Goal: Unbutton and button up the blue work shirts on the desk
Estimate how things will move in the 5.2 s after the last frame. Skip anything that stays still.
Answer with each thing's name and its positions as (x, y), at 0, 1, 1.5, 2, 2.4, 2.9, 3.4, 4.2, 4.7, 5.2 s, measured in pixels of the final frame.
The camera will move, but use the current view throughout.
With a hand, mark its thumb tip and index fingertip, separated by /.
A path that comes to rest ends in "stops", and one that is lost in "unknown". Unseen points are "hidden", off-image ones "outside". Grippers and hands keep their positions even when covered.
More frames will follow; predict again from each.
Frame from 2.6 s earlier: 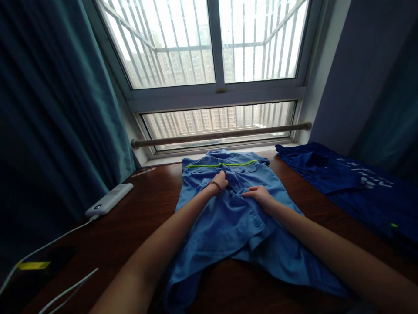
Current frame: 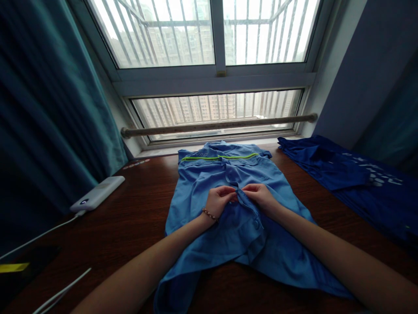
left hand: (238, 194)/(238, 192) (238, 194)/(237, 193) (236, 191)/(230, 192) (233, 190)/(229, 189) (235, 192)/(231, 185) (238, 198)/(232, 188) (241, 204)/(236, 194) (229, 189)/(222, 184) (244, 207)/(247, 205) (261, 236)/(251, 230)
right hand: (242, 192)/(239, 193) (241, 193)/(239, 193) (238, 197)/(240, 193) (236, 197)/(237, 192) (237, 197)/(238, 193) (238, 194)/(239, 197) (238, 194)/(242, 202) (231, 207)/(233, 204) (251, 182)/(253, 179) (248, 182)/(248, 183)

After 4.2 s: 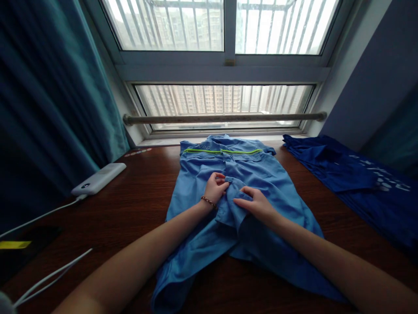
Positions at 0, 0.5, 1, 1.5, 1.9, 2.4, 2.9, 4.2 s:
light blue work shirt with neon stripe: (235, 204) (239, 207) (239, 198) (246, 207) (239, 205) stops
left hand: (231, 183)/(224, 178) (247, 202)/(250, 200) (263, 232)/(252, 225) (250, 203)/(248, 203) (244, 194)/(243, 189) (242, 191)/(239, 182) (244, 191)/(239, 181) (240, 193)/(239, 186)
right hand: (234, 202)/(236, 199) (255, 177)/(257, 174) (253, 178)/(252, 178) (251, 179)/(249, 186) (254, 177)/(251, 189) (246, 186)/(246, 189) (245, 188)/(243, 187) (245, 188)/(242, 187)

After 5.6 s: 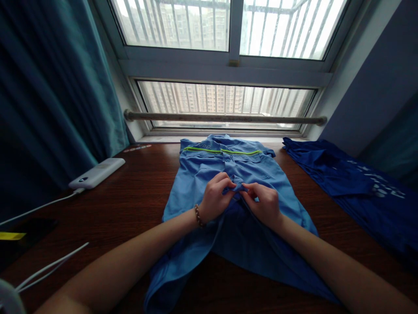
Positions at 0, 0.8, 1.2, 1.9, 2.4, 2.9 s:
left hand: (236, 188)/(235, 191) (239, 191)/(241, 187) (240, 190)/(246, 183) (238, 192)/(240, 192) (238, 197)/(242, 192) (237, 189)/(245, 186)
right hand: (243, 194)/(242, 190) (247, 191)/(250, 198) (247, 193)/(251, 200) (246, 193)/(245, 192) (247, 190)/(249, 197) (246, 193)/(244, 193)

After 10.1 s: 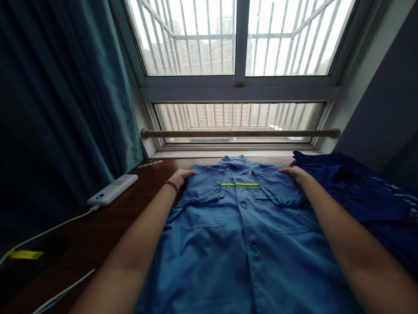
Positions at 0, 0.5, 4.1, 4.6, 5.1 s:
light blue work shirt with neon stripe: (244, 233) (247, 217) hidden hidden (379, 192)
left hand: (199, 174)/(194, 174) (199, 135)/(197, 132) unknown
right hand: (278, 171)/(280, 173) (294, 126)/(294, 125) unknown

